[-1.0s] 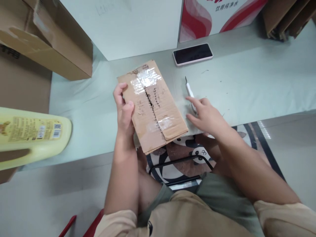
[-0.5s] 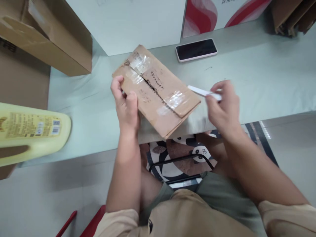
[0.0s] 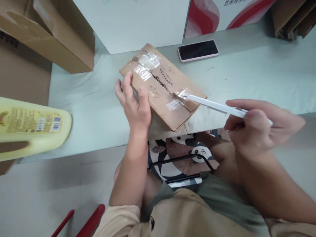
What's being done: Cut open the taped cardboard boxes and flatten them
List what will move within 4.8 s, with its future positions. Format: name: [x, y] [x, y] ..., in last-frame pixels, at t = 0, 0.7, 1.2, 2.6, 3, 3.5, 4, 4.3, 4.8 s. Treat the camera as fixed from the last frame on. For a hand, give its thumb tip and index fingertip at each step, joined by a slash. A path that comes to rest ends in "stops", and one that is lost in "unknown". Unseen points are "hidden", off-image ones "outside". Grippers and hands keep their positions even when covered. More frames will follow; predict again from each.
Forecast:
small taped cardboard box with handwriting: [163, 87] [161, 85] [163, 86] [162, 82] [152, 75] [155, 84] [166, 80] [170, 84] [175, 90]
white utility knife: [210, 98] [223, 112] [214, 131] [245, 88] [209, 98] [208, 88] stops
left hand: [143, 93]/[133, 75] [184, 128]/[182, 108] [186, 127]/[178, 109] [182, 123]/[166, 95] [146, 101]/[125, 87] [119, 92]/[121, 91] [129, 93]/[138, 94] [131, 96]/[137, 98] unknown

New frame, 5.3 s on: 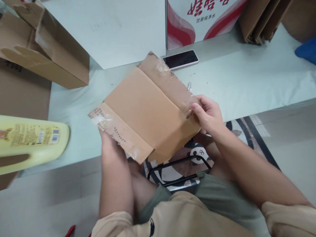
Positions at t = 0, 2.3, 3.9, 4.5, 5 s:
small taped cardboard box with handwriting: [146, 111] outside hidden hidden hidden
taped brown cardboard box: [48, 47] [48, 47] [142, 115] [152, 99] [157, 109]
left hand: [100, 106]/[118, 106] [109, 105]/[119, 103] [46, 119]/[68, 108] [105, 103]/[119, 100] [122, 101]/[124, 98]
right hand: [189, 103]/[188, 107] [261, 41]/[262, 36] [164, 119]/[186, 129] [189, 113]/[183, 99] [197, 109]/[182, 103]

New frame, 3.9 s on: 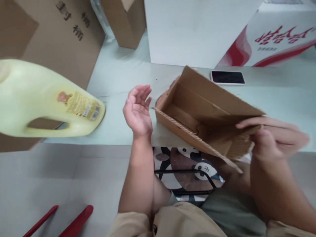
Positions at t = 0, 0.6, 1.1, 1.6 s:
taped brown cardboard box: [207, 118] [229, 107] [222, 117] [216, 85]
left hand: [124, 94]/[142, 89] [185, 96]/[193, 97] [189, 98]/[192, 96] [168, 96]/[172, 103]
right hand: [261, 131]/[255, 145] [258, 131]/[253, 115] [270, 129]/[244, 118] [247, 140]/[226, 117]

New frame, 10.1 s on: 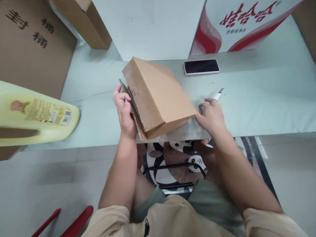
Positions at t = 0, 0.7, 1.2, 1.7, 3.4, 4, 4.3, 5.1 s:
taped brown cardboard box: hidden [154, 101] [161, 97] [163, 95] [150, 101] [148, 90] [148, 78] [227, 50]
right hand: [193, 110]/[196, 108] [194, 119]/[183, 114] [193, 120]/[185, 99] [190, 109]/[190, 104] [193, 113]/[192, 111] [195, 109]/[195, 112] [185, 122]/[186, 127] unknown

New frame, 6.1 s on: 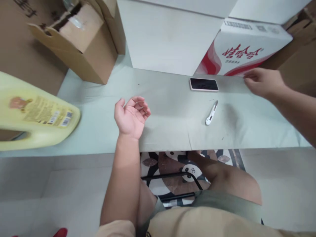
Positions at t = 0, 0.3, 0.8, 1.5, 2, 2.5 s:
taped brown cardboard box: [81, 45] [81, 45] [91, 48] [176, 113] [184, 121] [180, 118]
left hand: [119, 93]/[139, 101] [114, 101]/[126, 104] [106, 104]/[117, 108] [136, 104]/[121, 79] [144, 102]/[148, 105] [166, 107]/[159, 91]
right hand: [247, 82]/[242, 79] [151, 87]/[142, 83] [92, 60]/[87, 63] [216, 140]/[216, 142] [223, 139]/[234, 126] [213, 137]/[206, 123]

